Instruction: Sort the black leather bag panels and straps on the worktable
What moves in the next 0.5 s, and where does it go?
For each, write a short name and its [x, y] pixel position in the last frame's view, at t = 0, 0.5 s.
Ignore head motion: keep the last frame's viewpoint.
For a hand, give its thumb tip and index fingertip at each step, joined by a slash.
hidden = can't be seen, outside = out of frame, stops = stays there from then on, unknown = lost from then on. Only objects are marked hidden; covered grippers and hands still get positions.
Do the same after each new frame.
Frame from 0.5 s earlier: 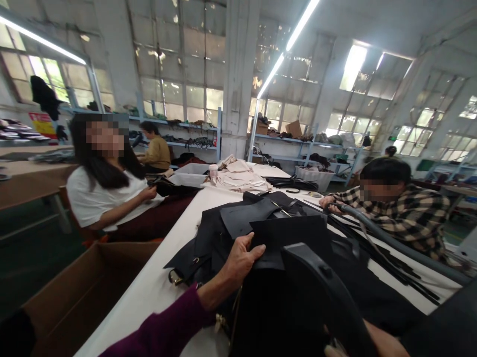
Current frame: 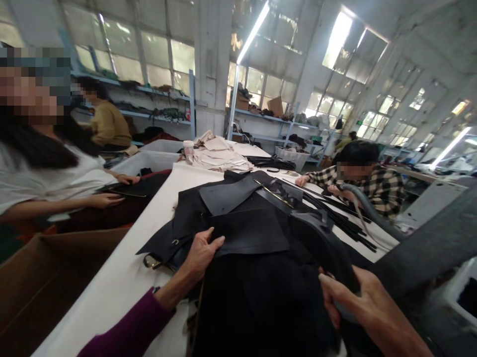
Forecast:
black leather strap: [332, 253] [306, 271]
right hand: [315, 274]/[328, 300] [299, 288]/[310, 305]

